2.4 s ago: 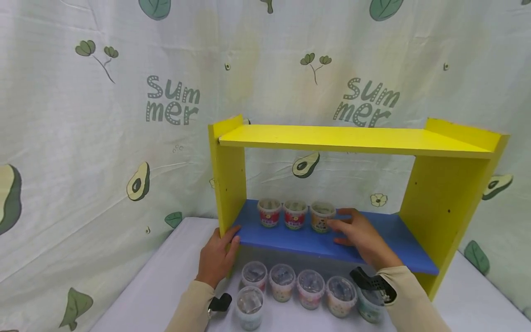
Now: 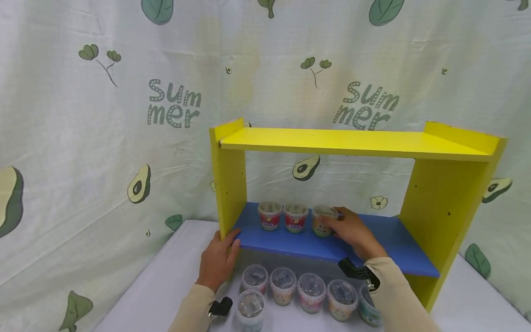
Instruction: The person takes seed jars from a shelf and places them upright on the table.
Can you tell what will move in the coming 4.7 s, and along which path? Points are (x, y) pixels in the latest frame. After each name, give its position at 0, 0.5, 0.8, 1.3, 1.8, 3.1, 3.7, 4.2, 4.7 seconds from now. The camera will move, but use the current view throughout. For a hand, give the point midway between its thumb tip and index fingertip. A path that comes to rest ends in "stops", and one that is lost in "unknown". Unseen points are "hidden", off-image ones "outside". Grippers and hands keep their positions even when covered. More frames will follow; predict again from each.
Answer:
seed jar with orange label: (324, 221) (332, 221) (334, 227) (332, 234) (333, 243) (303, 273) (299, 276) (289, 291) (285, 306)
right hand: (330, 214) (341, 213) (342, 219) (339, 228) (341, 237) (309, 265) (302, 268) (292, 285) (287, 300)

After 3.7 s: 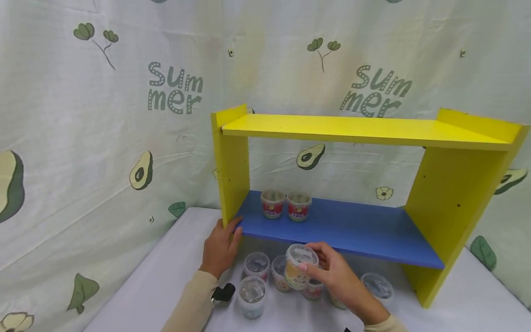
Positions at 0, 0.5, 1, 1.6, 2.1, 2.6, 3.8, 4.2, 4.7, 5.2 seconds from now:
seed jar with orange label: (300, 267) (290, 282) (286, 295) (286, 300) stops
right hand: (304, 259) (293, 275) (288, 289) (286, 296) (282, 300) (283, 301) (294, 290) (306, 270) (330, 246) (331, 242)

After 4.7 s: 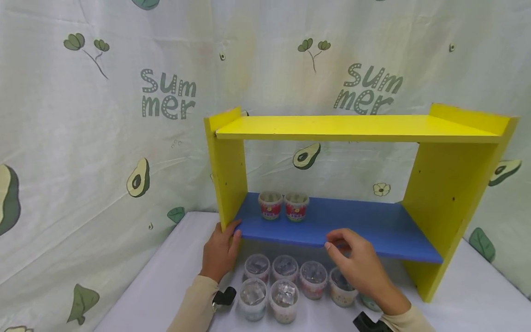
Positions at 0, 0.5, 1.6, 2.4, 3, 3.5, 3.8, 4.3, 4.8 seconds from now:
seed jar with red label: (296, 207) (296, 207) (296, 207) (296, 209) (296, 209) (306, 210) (315, 208) (330, 213) (328, 217)
right hand: (329, 245) (330, 241) (316, 210) (304, 201) (301, 204) (309, 207) (319, 205) (338, 210) (339, 214)

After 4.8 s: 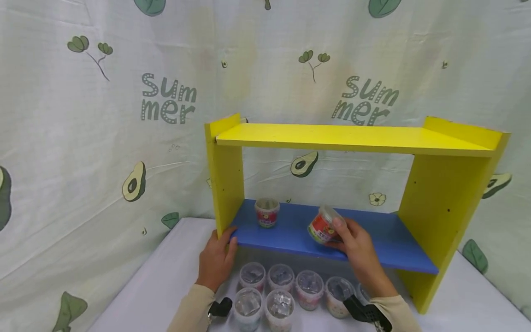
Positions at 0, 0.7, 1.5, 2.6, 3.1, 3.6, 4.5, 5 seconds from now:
seed jar with red label: (325, 225) (328, 235) (327, 261) (325, 299) (319, 312) (313, 317) stops
right hand: (336, 222) (340, 230) (337, 256) (333, 293) (326, 310) (319, 316) (319, 313) (318, 312)

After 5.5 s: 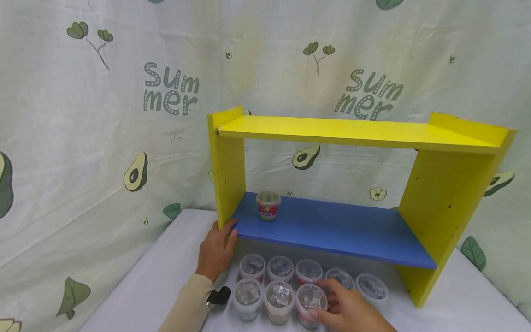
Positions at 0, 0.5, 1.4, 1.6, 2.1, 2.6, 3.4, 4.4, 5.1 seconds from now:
right hand: (319, 305) (330, 300) (333, 256) (333, 244) (318, 221) (313, 218) (285, 212) (269, 203) (274, 202)

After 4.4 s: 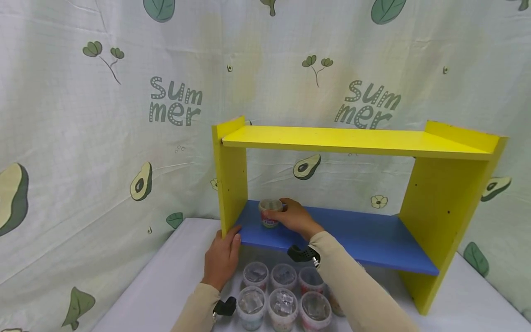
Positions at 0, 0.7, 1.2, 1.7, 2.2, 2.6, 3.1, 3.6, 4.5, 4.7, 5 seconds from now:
seed jar with red label: (270, 213) (275, 213) (292, 210) (300, 212) (308, 217) (312, 225) (323, 236) (331, 250) (350, 295) (353, 303) (353, 314)
right hand: (271, 208) (276, 207) (294, 201) (302, 205) (312, 209) (316, 217) (327, 229) (335, 244) (359, 283) (361, 290) (359, 307)

